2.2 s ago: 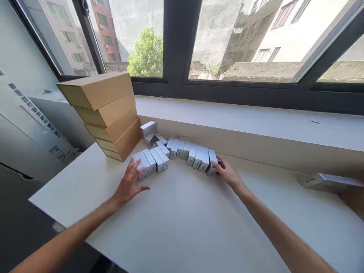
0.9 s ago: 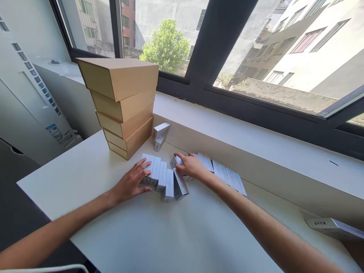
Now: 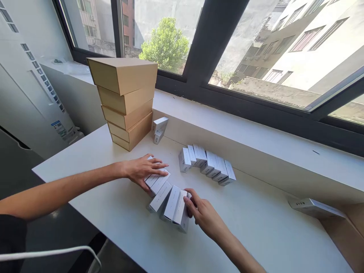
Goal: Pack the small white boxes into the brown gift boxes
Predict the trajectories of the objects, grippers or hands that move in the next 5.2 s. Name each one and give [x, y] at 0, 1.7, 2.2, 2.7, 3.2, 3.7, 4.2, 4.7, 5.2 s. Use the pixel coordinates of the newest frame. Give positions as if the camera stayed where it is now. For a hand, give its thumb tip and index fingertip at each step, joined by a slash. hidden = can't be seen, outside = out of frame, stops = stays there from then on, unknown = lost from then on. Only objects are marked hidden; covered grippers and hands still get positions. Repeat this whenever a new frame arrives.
short row of small white boxes: [169, 200] [162, 196] stops
small white box: [160, 124] hidden [168, 140] [170, 137] [169, 136] [169, 136] [153, 135] [158, 137] [173, 137]
small white box: [159, 136] hidden [182, 146] [182, 146] [182, 146] [178, 145] [190, 145] stops
right hand: [184, 195]/[180, 196] [231, 166]/[227, 169] [222, 181]/[228, 168] [222, 179]/[228, 167] stops

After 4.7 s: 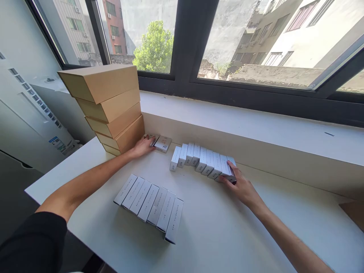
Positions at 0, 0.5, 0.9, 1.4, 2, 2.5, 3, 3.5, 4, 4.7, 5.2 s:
short row of small white boxes: [150, 205] [150, 205] [150, 205] [150, 205] [150, 205] [150, 205] [150, 205] [150, 205] [151, 205] [148, 204] [162, 205]
row of small white boxes: [203, 161] [203, 161] [203, 161] [203, 161] [200, 159] [200, 153] [200, 154] [200, 160] stops
small white box: [150, 140] [165, 138] [162, 140] [168, 141] [163, 148] [169, 141] [169, 142] hidden hidden hidden hidden
small white box: [163, 143] [163, 143] [176, 145] [177, 144] [177, 147] [185, 140] [179, 142] hidden hidden hidden hidden
small white box: hidden hidden hidden hidden hidden hidden hidden [202, 200] [196, 205] [207, 219] [198, 230]
left hand: [154, 146]/[154, 137] [167, 142]/[167, 132] [173, 154]/[174, 142] [171, 149]/[172, 137] [170, 163]/[170, 144] [177, 157]/[182, 144] [183, 156]/[187, 142] [205, 192]/[213, 177] [128, 198]/[132, 183] [121, 209]/[120, 186] [140, 215]/[132, 183]
right hand: [222, 174]/[227, 161] [221, 174]/[227, 161] [221, 174]/[227, 161] [221, 174]/[227, 161] [218, 172]/[222, 160] [208, 166]/[217, 149] [204, 160]/[212, 151] [221, 176]/[223, 165] [195, 219]/[196, 208] [201, 227]/[202, 199] [187, 243]/[202, 211]

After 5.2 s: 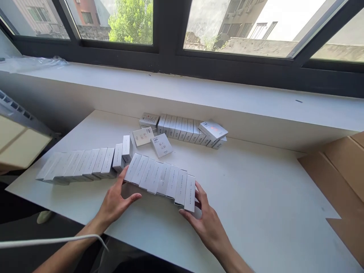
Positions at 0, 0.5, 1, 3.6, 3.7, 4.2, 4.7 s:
short row of small white boxes: [158, 180] [172, 115] [185, 119] [192, 119] stops
long row of small white boxes: [85, 164] [85, 164] [85, 164] [85, 164] [85, 164] [85, 160] [92, 155]
small white box: [191, 193] [206, 120] [213, 120] [223, 121] stops
small white box: [162, 145] [162, 145] [162, 145] [162, 145] [162, 145] [154, 145] [134, 149]
left hand: [138, 191]/[126, 165] [158, 121]/[146, 101] [170, 116]/[165, 107] [134, 103]/[128, 92] [87, 106]/[78, 85] [53, 167]/[54, 156] [63, 160]/[61, 149]
right hand: [181, 206]/[194, 179] [192, 131]/[205, 115] [205, 126]/[212, 116] [236, 131]/[239, 121] [218, 140]/[223, 128] [159, 148]/[161, 146] [132, 144]/[136, 137]

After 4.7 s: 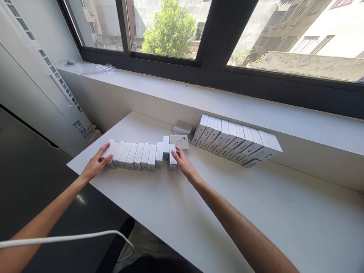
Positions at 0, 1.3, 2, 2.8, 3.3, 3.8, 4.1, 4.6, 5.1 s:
long row of small white boxes: [136, 155] [198, 203] [205, 206] stops
small white box: [172, 156] [244, 207] [259, 224] stops
small white box: [180, 142] [180, 142] [180, 142] [180, 142] [180, 142] [180, 142] [185, 150] [184, 148] [196, 124]
small white box: [182, 130] [182, 130] [177, 132] [168, 137] [172, 134] [178, 133] [188, 130] [188, 130] [187, 133]
small white box: hidden hidden [185, 136] [182, 136] [184, 134] [183, 134] [193, 133] [194, 132] [192, 135]
left hand: [112, 154]/[109, 143] [166, 198]/[163, 166] [184, 142]/[179, 124] [169, 139]/[170, 133] [176, 138]/[179, 122] [179, 139]/[182, 120] [188, 138]/[191, 130] [188, 138]/[186, 123] [172, 143]/[173, 137]
right hand: [171, 151]/[172, 145] [239, 212]/[236, 192] [177, 132]/[178, 127] [176, 128]/[178, 124] [200, 137]/[199, 136] [183, 133]/[185, 134] [192, 156]/[185, 149] [181, 154]/[183, 148] [192, 115]/[196, 117]

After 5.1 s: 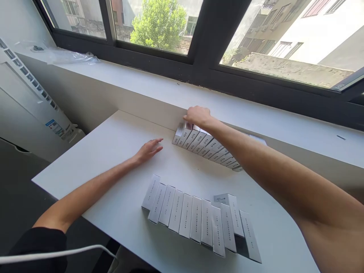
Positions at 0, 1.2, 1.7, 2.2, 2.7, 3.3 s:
long row of small white boxes: [197, 218] [197, 218] [190, 219] [189, 219] [195, 219] [210, 228]
small white box: [250, 236] [250, 236] [235, 235] [230, 235] [238, 236] [250, 220]
left hand: [162, 147]/[164, 139] [182, 137]/[179, 108] [157, 236]/[173, 192] [162, 240]/[177, 195] [208, 263]/[239, 221] [222, 244]/[293, 213]
right hand: [183, 117]/[188, 118] [294, 238]/[278, 226] [226, 258]/[228, 213] [215, 254]/[210, 205] [243, 267]/[236, 210] [253, 250]/[249, 195]

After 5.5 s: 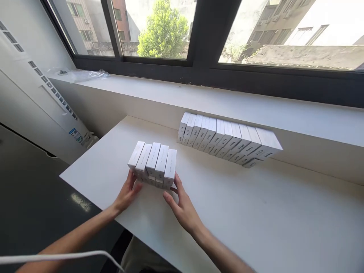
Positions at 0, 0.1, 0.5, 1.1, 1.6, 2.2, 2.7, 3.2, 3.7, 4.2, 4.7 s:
short row of small white boxes: [229, 136] [229, 136] [229, 136] [229, 136] [258, 144] [261, 145] [261, 146] [255, 145] [255, 145] [252, 143] [249, 144]
row of small white boxes: [224, 152] [224, 152] [224, 152] [224, 152] [245, 159] [245, 160] [245, 162] [247, 160] [247, 160] [243, 159] [242, 160]
long row of small white boxes: [153, 165] [149, 149] [161, 123] [171, 126] [195, 131] [196, 130] [197, 130] [197, 130] [189, 132] stops
small white box: [269, 143] [269, 143] [269, 143] [269, 143] [313, 155] [317, 154] [307, 156] stops
left hand: [142, 183]/[137, 162] [141, 166]/[135, 150] [157, 131]/[150, 122] [167, 132]/[161, 124] [178, 137]/[172, 128] [188, 138]/[177, 118] [221, 149]/[226, 151] [170, 137]/[171, 132] [183, 141]/[174, 129] [181, 139]/[176, 132] [181, 139]/[176, 132]
right hand: [165, 190]/[173, 166] [158, 167]/[165, 148] [164, 143]/[171, 135] [275, 170]/[288, 162] [292, 168]/[284, 161] [287, 168]/[292, 166] [290, 166]/[289, 165] [269, 176]/[257, 173] [273, 184]/[259, 185] [273, 167]/[256, 163] [257, 182]/[244, 180]

